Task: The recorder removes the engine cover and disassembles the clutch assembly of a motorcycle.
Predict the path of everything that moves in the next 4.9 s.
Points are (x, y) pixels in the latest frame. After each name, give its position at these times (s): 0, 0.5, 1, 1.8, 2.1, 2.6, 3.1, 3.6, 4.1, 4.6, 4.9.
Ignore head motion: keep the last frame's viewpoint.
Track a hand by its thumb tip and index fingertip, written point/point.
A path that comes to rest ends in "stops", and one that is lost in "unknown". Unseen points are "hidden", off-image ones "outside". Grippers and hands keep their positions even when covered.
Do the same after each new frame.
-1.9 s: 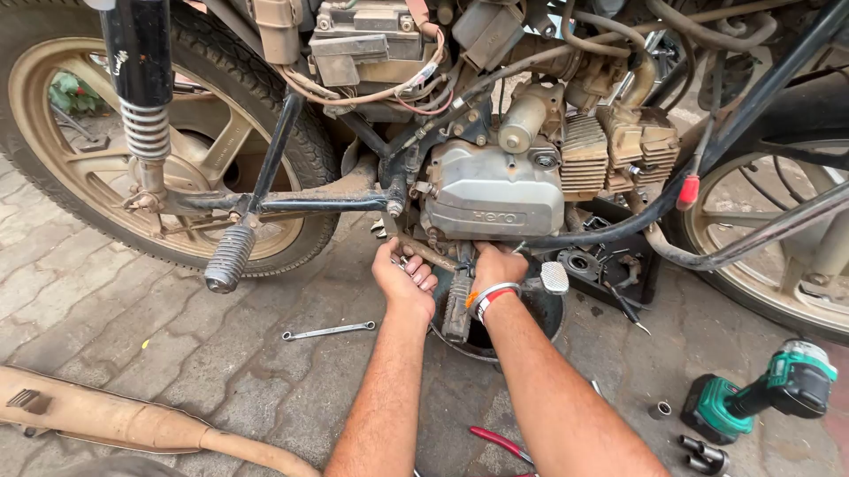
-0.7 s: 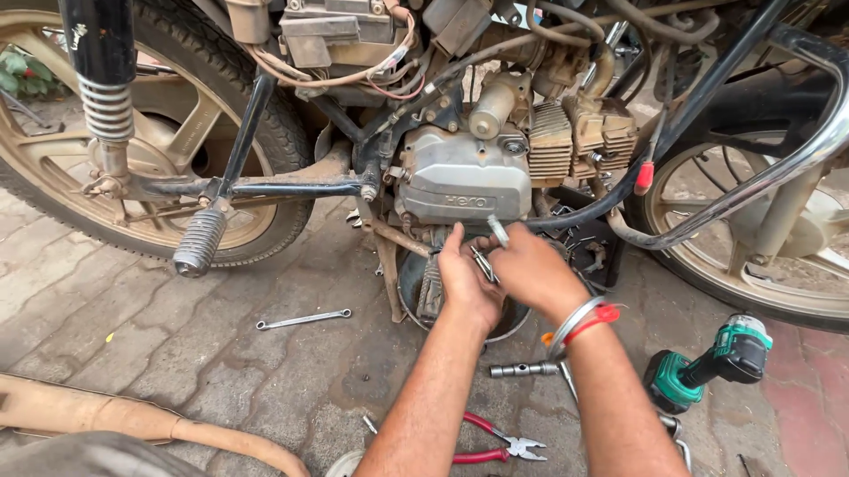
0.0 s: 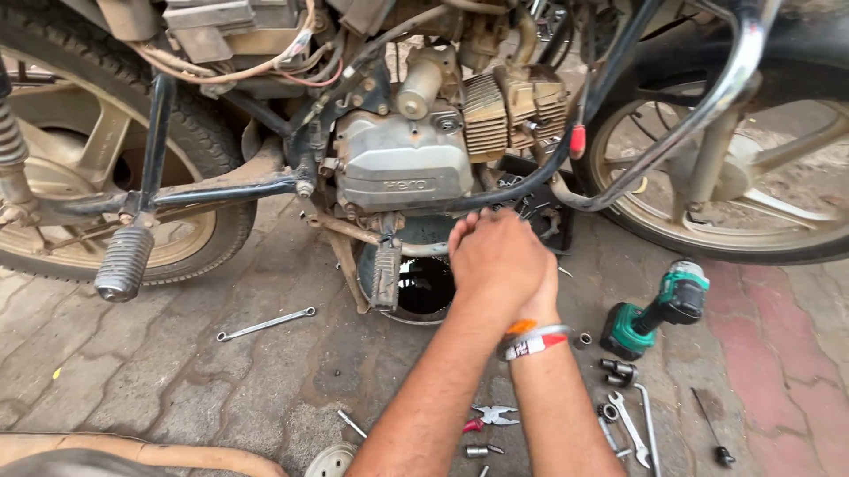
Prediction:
bunch of long silver bolts: (512, 247) (636, 243) (795, 239) hidden hidden (700, 431) (700, 431) (700, 431) (700, 431) hidden hidden
left hand: (525, 238)/(508, 231) (692, 32)/(666, 33) unknown
right hand: (527, 222)/(500, 213) (652, 37)/(616, 23) (752, 202)/(743, 225) (671, 413)/(686, 410) (658, 411)/(685, 410) (770, 373)/(759, 365) (693, 189)/(685, 188) (556, 156)/(554, 145) (476, 135)/(477, 111) (396, 124)/(381, 93) (327, 162)/(293, 159)

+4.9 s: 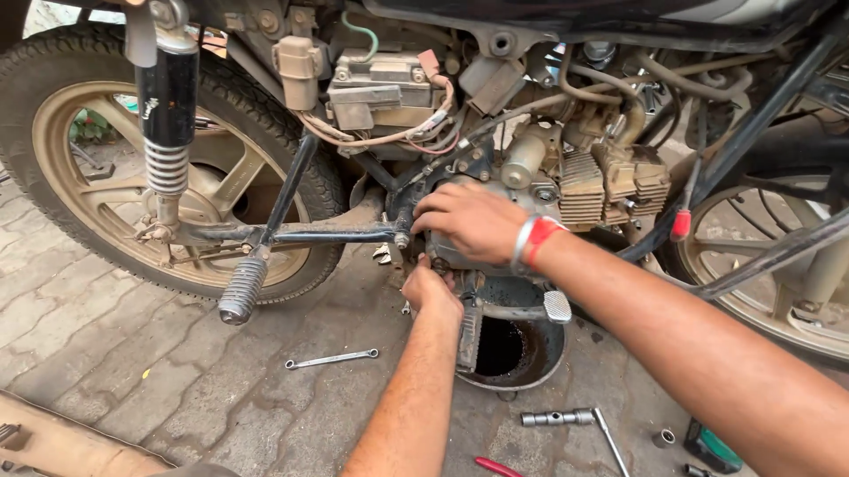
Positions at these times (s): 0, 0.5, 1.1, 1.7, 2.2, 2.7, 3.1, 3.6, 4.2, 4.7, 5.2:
left hand: (423, 252)/(431, 256) (424, 249)/(434, 252) (431, 256)/(439, 257) (423, 229)/(439, 228) (439, 204)/(431, 213) (436, 211)/(436, 218) (429, 213)/(432, 210) (423, 202)/(437, 207) (429, 204)/(441, 208) (408, 224)/(438, 224) (419, 251)/(431, 264)
right hand: (447, 236)/(418, 229) (436, 243)/(444, 227) (459, 219)/(446, 222) (449, 229)/(441, 209) (468, 242)/(450, 208) (470, 248)/(450, 210) (469, 249)/(448, 213) (470, 249)/(448, 212) (449, 215)/(428, 201) (453, 219)/(436, 218) (455, 227)/(447, 220)

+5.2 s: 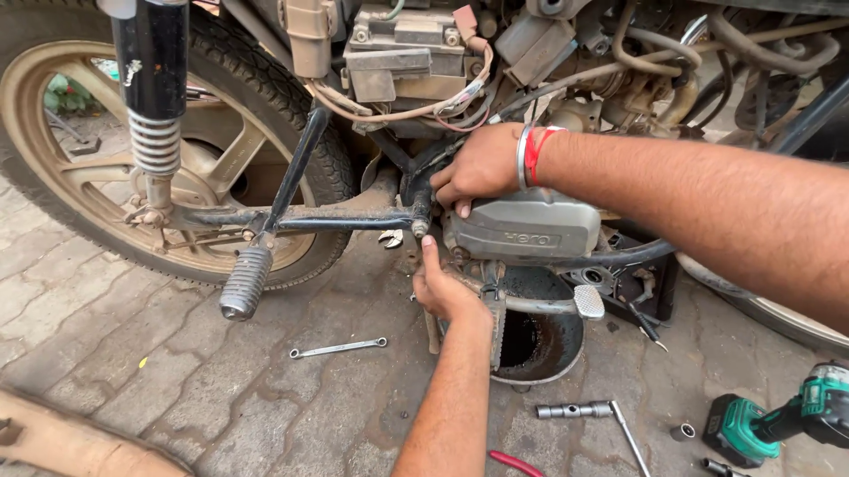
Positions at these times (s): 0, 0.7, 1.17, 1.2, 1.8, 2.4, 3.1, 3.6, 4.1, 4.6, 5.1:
silver Hero engine cover: (523, 225) (523, 225) (523, 225) (523, 225) (523, 225) (523, 225) (543, 216) (540, 214) (538, 211) (543, 206) (548, 206)
left hand: (426, 236)/(437, 249) (443, 242)/(441, 230) (436, 235)/(448, 230) (435, 235)/(447, 230) (435, 235)/(446, 234) (443, 231)/(442, 227) (438, 233)/(440, 230) (439, 230)/(442, 228) (440, 241)/(440, 230) (442, 236)/(436, 229) (436, 233)/(431, 222)
right hand: (466, 210)/(456, 201) (461, 215)/(454, 202) (471, 209)/(457, 202) (472, 210)/(459, 202) (466, 215)/(458, 205) (458, 224)/(460, 199) (580, 178)/(560, 201) (576, 178)/(551, 202) stops

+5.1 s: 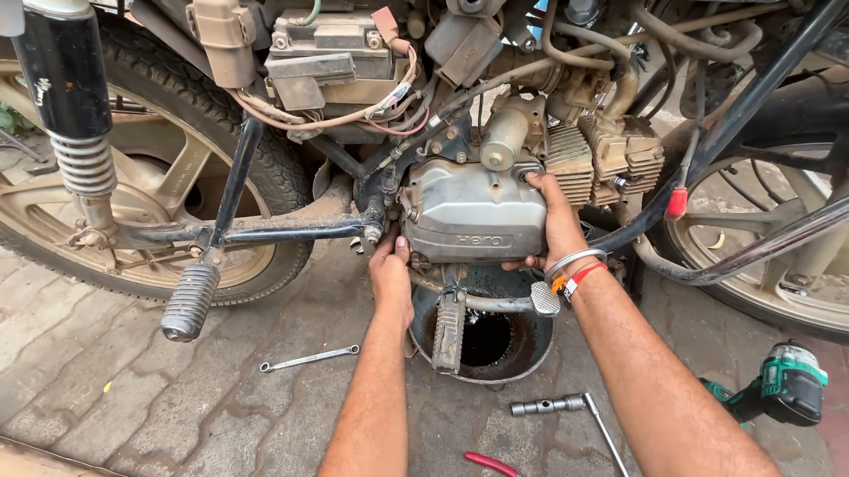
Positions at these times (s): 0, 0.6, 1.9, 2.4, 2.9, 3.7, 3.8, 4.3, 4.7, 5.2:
silver Hero engine cover: (475, 213) (474, 213) (476, 214) (478, 215) (478, 218) (480, 222) (482, 228) (485, 262) (493, 347) (483, 349)
left hand: (402, 237)/(399, 225) (404, 241)/(401, 224) (427, 265)/(401, 226) (426, 264)/(397, 226) (426, 266)/(398, 229) (428, 281)/(398, 243) (430, 283)/(400, 243) (430, 318)/(403, 267) (412, 334)/(393, 280) (402, 319)/(389, 292)
right hand: (533, 174)/(511, 201) (534, 173)/(514, 199) (537, 170)/(516, 199) (540, 174)/(525, 205) (542, 177)/(520, 203) (539, 175)/(529, 208) (541, 175)/(532, 205) (556, 218)/(540, 249) (569, 391)/(578, 288) (554, 438)/(563, 306)

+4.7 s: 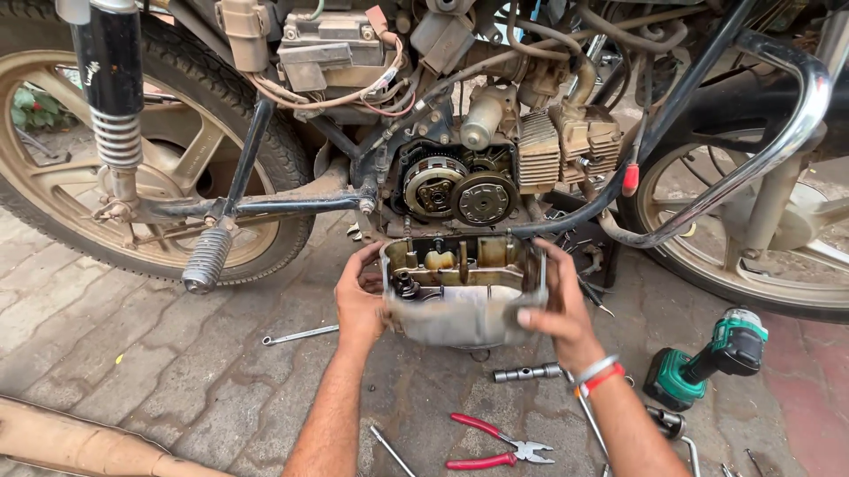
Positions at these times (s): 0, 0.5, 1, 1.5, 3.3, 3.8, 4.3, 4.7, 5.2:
silver Hero engine cover: (464, 291) (458, 298) (449, 292) (453, 280) outside outside stops
slim T-handle socket wrench: (394, 453) (394, 453) (394, 453) (394, 453) (394, 453) (394, 453) (394, 453) outside outside
small screwdriver bit: hidden hidden hidden hidden hidden hidden (534, 469) (534, 469) (542, 412)
left hand: (397, 291)/(380, 243) (388, 280)/(377, 257) (378, 273)/(366, 251) (379, 254)/(371, 233) unknown
right hand: (526, 319)/(536, 241) (515, 364)/(525, 258) (510, 359)/(518, 246) (521, 306)/(550, 224) outside outside unknown

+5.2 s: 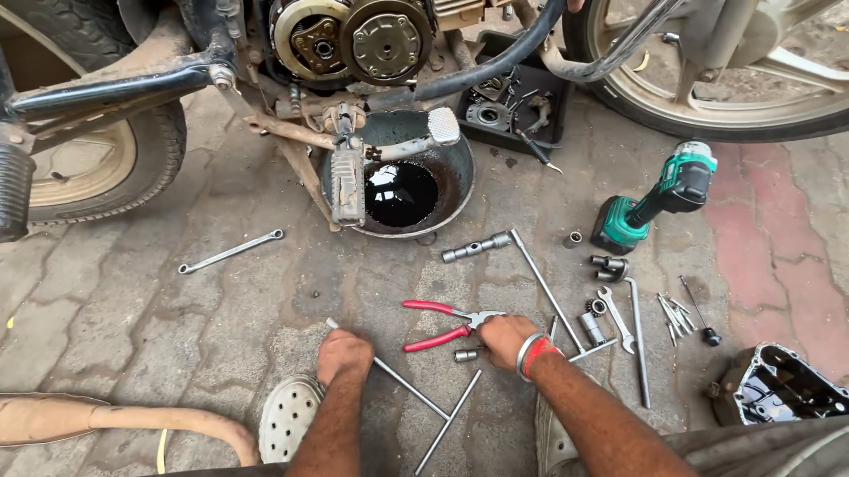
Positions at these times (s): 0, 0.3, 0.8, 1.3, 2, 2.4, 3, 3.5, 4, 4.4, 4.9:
slim T-handle socket wrench: (393, 375) (435, 338) (448, 289) (434, 293) (399, 347) (397, 356) hidden hidden hidden hidden hidden
small screwdriver bit: (496, 296) (498, 267) (485, 219) (483, 224) (472, 283) (472, 292) (471, 284) hidden hidden hidden hidden
small dark metal locking tool: (606, 276) (606, 276) (606, 276) (606, 276) (606, 276) (594, 263) (576, 245) outside outside outside outside
left hand: (364, 329)/(348, 338) (429, 273)/(421, 277) (478, 244)/(471, 241) (467, 249)/(467, 249) (452, 315)/(452, 299) (447, 318)/(449, 305) (454, 297)/(449, 286) (366, 13)/(334, 16) outside outside outside
right hand: (491, 352)/(492, 341) (497, 280)/(497, 271) (495, 207)/(490, 195) (499, 214)/(492, 202) (618, 293)/(612, 282) (603, 310)/(598, 296) (566, 253)/(587, 239) outside outside outside outside

